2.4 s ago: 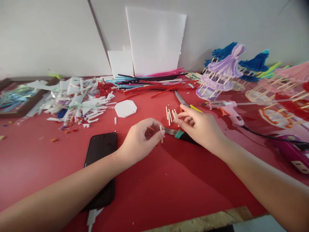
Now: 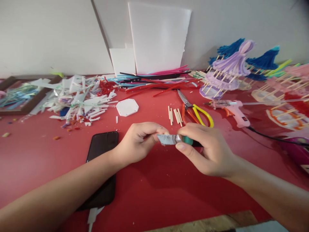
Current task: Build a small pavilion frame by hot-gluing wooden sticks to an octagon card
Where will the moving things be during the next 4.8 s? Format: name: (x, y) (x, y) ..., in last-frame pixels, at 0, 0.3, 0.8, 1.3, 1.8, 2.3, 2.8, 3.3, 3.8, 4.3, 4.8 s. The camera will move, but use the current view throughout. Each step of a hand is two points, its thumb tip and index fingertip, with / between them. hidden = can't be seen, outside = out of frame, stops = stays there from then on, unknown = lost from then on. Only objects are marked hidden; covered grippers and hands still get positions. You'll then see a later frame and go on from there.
green and black utility knife: (189, 140) (206, 116) (213, 127) (245, 145) (252, 140) (281, 130) hidden hidden hidden hidden hidden
white octagon card: (127, 108) (127, 108) (126, 101) (125, 99) (147, 93) (156, 79) (158, 57) stops
bunch of short wooden sticks: (174, 116) (174, 116) (174, 116) (174, 116) (174, 116) (174, 116) (172, 112) (176, 112) (178, 109) stops
left hand: (167, 138)/(167, 148) (164, 132)/(168, 138) (133, 109)/(123, 104) (130, 111)/(124, 103) (152, 108)/(145, 98) (154, 103)/(161, 99) (241, 220)/(218, 160) (180, 147)/(165, 121) (198, 145)/(178, 118) (178, 192)/(183, 156) (181, 151)/(175, 123)
right hand: (183, 135)/(185, 137) (196, 116)/(196, 120) (197, 136)/(198, 133) (217, 144)/(217, 142) (223, 139)/(222, 133) (225, 129)/(221, 126) (179, 120)/(165, 117) (181, 112)/(170, 111) (183, 108)/(173, 107) stops

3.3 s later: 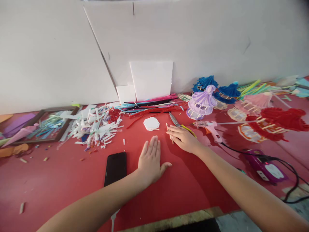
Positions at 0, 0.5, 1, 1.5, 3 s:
left hand: (172, 163)/(162, 142) (184, 161)/(171, 139) (171, 195)/(174, 169) (173, 165)/(169, 143) (149, 155)/(146, 136)
right hand: (172, 135)/(165, 134) (174, 132)/(167, 130) (173, 133)/(167, 130) (173, 133)/(168, 131) (136, 124)/(137, 119)

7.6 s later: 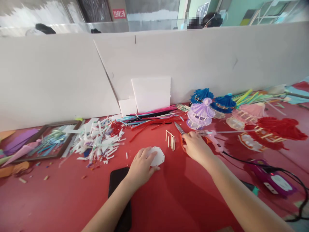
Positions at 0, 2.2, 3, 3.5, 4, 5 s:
red and yellow scissors: (183, 137) (185, 145) stops
left hand: (157, 168)/(158, 154) (162, 135)/(155, 126) (153, 127)/(151, 123) (148, 123)/(148, 121) (141, 120)/(142, 118) (136, 120)/(138, 120)

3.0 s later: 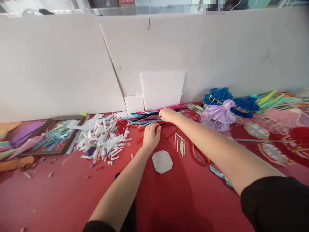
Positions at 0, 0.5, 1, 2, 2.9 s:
left hand: (161, 127)/(160, 123) (156, 123)/(156, 120) (149, 119)/(150, 117) (143, 119)/(145, 118) unknown
right hand: (159, 120)/(159, 116) (158, 116)/(158, 112) (151, 121)/(149, 118) (157, 114)/(157, 111) (157, 120)/(157, 116)

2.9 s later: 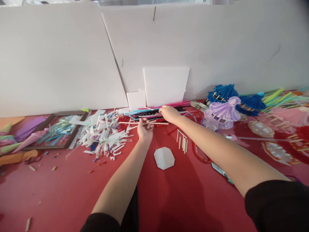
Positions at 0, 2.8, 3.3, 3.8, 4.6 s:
bunch of pale pink pipe cleaners: hidden hidden (145, 123) (144, 120) (132, 117)
right hand: (159, 116)/(159, 112) (159, 113)/(158, 109) (164, 103)/(164, 99) (152, 112)/(151, 116) (153, 130)/(153, 127)

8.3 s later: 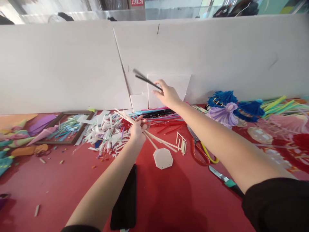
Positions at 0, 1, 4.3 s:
bunch of black pipe cleaners: (154, 84) (157, 115) (163, 89)
right hand: (155, 92)/(154, 87) (158, 118)/(157, 114) (164, 103)/(164, 99)

